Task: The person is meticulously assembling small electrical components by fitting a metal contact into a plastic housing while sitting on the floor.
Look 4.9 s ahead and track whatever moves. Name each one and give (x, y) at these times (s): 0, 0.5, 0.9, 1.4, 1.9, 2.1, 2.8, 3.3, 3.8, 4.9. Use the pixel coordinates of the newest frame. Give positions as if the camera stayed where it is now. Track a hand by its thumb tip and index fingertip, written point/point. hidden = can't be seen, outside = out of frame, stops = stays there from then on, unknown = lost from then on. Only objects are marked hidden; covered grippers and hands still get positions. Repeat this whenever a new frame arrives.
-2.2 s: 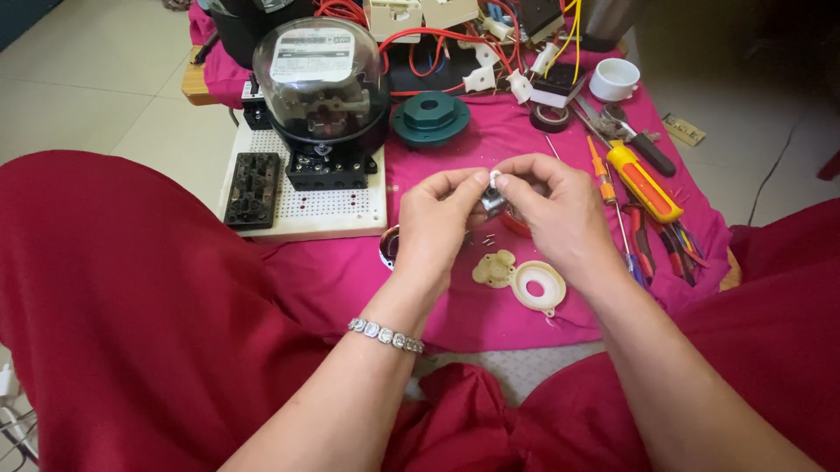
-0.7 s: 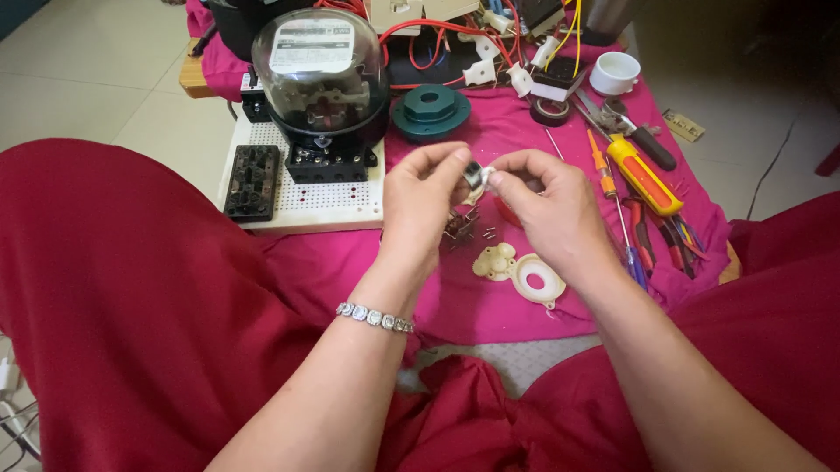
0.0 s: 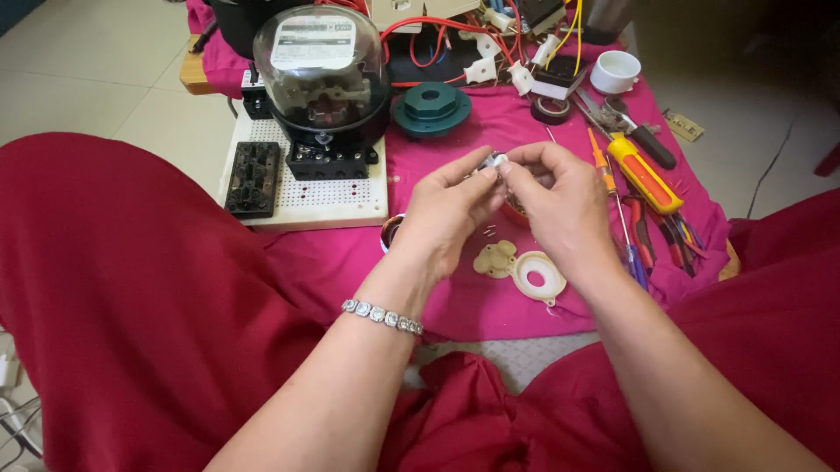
small metal bracket with black rotor: (488, 163) (484, 149) (490, 149) (491, 148) (494, 141) (501, 140) (494, 139) (512, 155) (501, 158) (507, 145)
white tissue wad: (500, 161) (494, 159) (505, 159) (507, 170) (498, 153) (518, 139) (508, 144) (546, 132) (524, 135) (525, 147)
left hand: (493, 171)/(484, 152) (485, 162)/(474, 136) (492, 164)/(481, 134) (487, 169)/(479, 135) (482, 143)/(481, 140) (493, 148)/(480, 136) (500, 154)/(485, 131) (522, 173)/(504, 134) (523, 171)/(502, 129) (523, 171)/(503, 118)
right hand: (510, 172)/(507, 163) (505, 166)/(500, 156) (512, 161)/(509, 156) (508, 164)/(506, 164) (502, 164)/(498, 147) (522, 148)/(517, 135) (510, 156)/(507, 143) (551, 131)/(552, 120) (528, 143)/(528, 135) (520, 150)/(519, 141)

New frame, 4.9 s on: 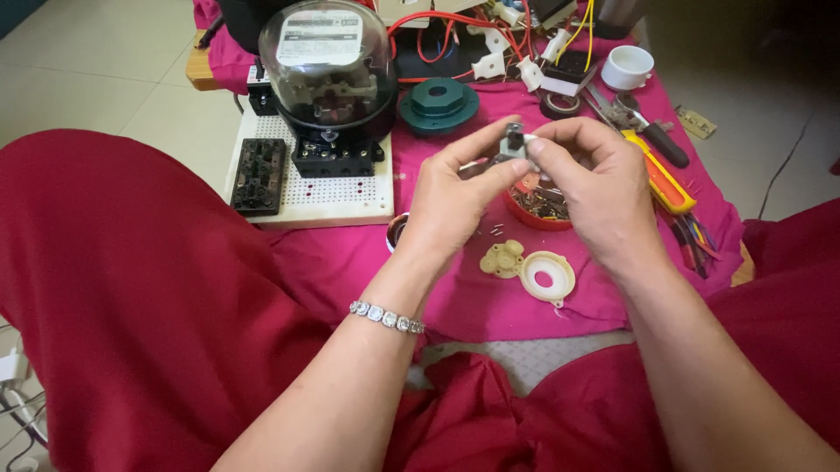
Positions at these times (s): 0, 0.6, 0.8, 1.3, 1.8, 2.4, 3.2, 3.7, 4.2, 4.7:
small metal bracket with black rotor: (513, 143) (513, 144) (514, 143) (508, 143) (515, 155) (518, 159) (512, 198) (509, 195) (516, 181) (513, 194)
white tissue wad: (532, 146) (535, 140) (536, 154) (521, 137) (532, 161) (530, 148) (523, 177) (524, 177) (521, 160) (523, 169)
left hand: (529, 170)/(509, 116) (530, 169)/(510, 116) (532, 168)/(513, 115) (523, 170)/(505, 117) (531, 180)/(518, 128) (533, 187)/(520, 139) (520, 218)/(520, 185) (516, 217)/(517, 184) (528, 205)/(516, 175) (525, 213)/(520, 182)
right hand: (527, 149)/(526, 139) (548, 141)/(547, 135) (539, 142)/(537, 136) (524, 146)/(528, 129) (530, 153)/(532, 145) (541, 157)/(541, 144) (525, 177)/(531, 162) (529, 175)/(537, 165) (529, 167)/(530, 147) (529, 175)/(524, 161)

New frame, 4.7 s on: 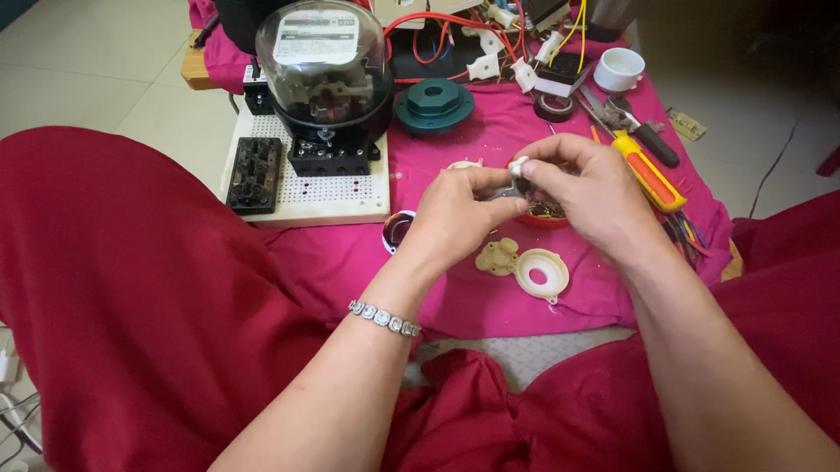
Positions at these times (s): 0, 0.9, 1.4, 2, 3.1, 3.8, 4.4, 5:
small metal bracket with black rotor: (509, 191) (523, 187) (521, 176) (511, 168) (503, 200) (497, 196) stops
left hand: (521, 210)/(515, 179) (538, 204)/(524, 178) (532, 194)/(517, 169) (526, 184)/(510, 160) (509, 208)/(509, 189) (505, 211)/(502, 184) stops
right hand: (524, 172)/(519, 158) (525, 154)/(521, 149) (528, 146)/(526, 142) (531, 144)/(527, 145) (523, 181)/(522, 172) (511, 178)/(517, 167) (499, 171)/(508, 177) (509, 183)/(510, 178)

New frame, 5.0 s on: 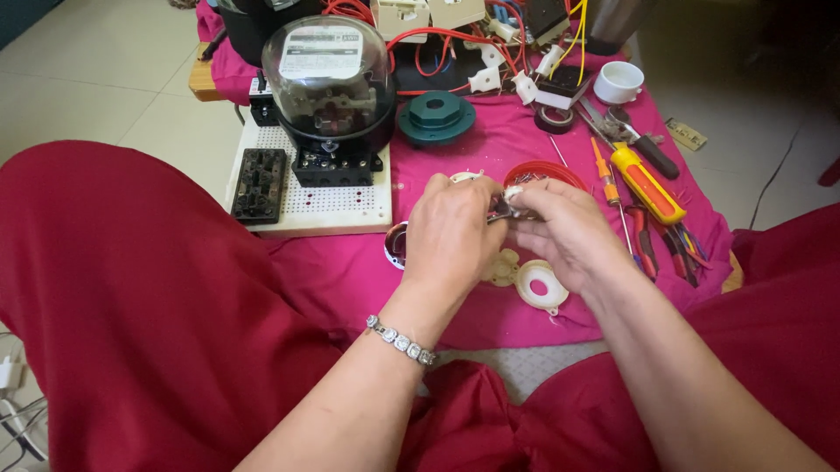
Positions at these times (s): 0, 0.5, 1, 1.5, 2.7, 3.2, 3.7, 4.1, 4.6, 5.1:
small metal bracket with black rotor: (499, 210) (490, 212) (493, 214) (496, 218) (487, 209) (494, 209) (499, 211) (487, 205) (489, 186) (489, 195)
white tissue wad: (512, 195) (502, 193) (499, 201) (502, 208) (497, 204) (498, 199) (504, 198) (496, 199) (527, 170) (499, 179)
left hand: (502, 227)/(496, 198) (492, 222)/(492, 201) (489, 227)/(488, 205) (494, 227)/(495, 207) (490, 219)/(486, 202) (496, 217)/(494, 203) (498, 222)/(498, 205) (496, 215)/(490, 198) (509, 204)/(498, 170) (498, 203)/(492, 179)
right hand: (509, 198)/(510, 194) (508, 203)/(508, 192) (508, 207)/(507, 204) (515, 209)/(511, 206) (508, 212)/(503, 209) (509, 204)/(503, 202) (514, 203)/(511, 201) (508, 202)/(503, 201) (531, 161)/(537, 157) (510, 180)/(513, 174)

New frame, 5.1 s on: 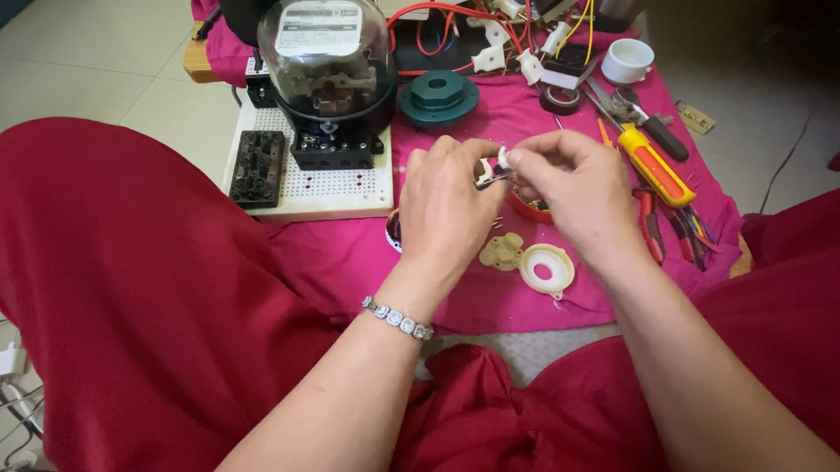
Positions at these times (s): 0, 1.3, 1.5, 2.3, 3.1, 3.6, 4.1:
left hand: (502, 182)/(497, 157) (495, 181)/(493, 154) (494, 182)/(493, 156) (502, 187)/(503, 158) (515, 176)/(508, 161) (510, 175)/(501, 158) (519, 177)/(511, 160)
right hand: (515, 159)/(518, 152) (516, 162)/(514, 143) (511, 164)/(511, 149) (508, 161)/(505, 164) (518, 160)/(514, 163) (513, 157)/(514, 161) (523, 151)/(521, 158)

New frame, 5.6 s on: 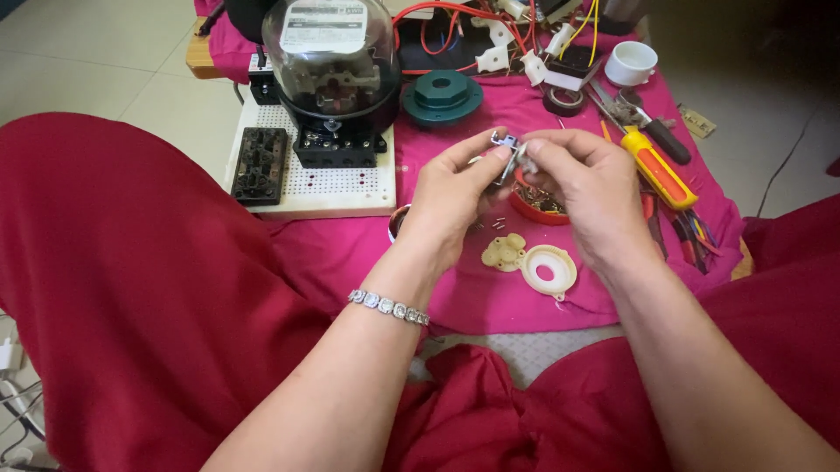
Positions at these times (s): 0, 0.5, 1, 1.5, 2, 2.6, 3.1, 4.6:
right hand: (529, 145)/(528, 137) (524, 151)/(527, 144) (529, 154)/(528, 136) (530, 146)/(541, 134) (533, 148)/(547, 130) (535, 149)/(546, 131) (531, 149)/(541, 131) (525, 147)/(524, 142)

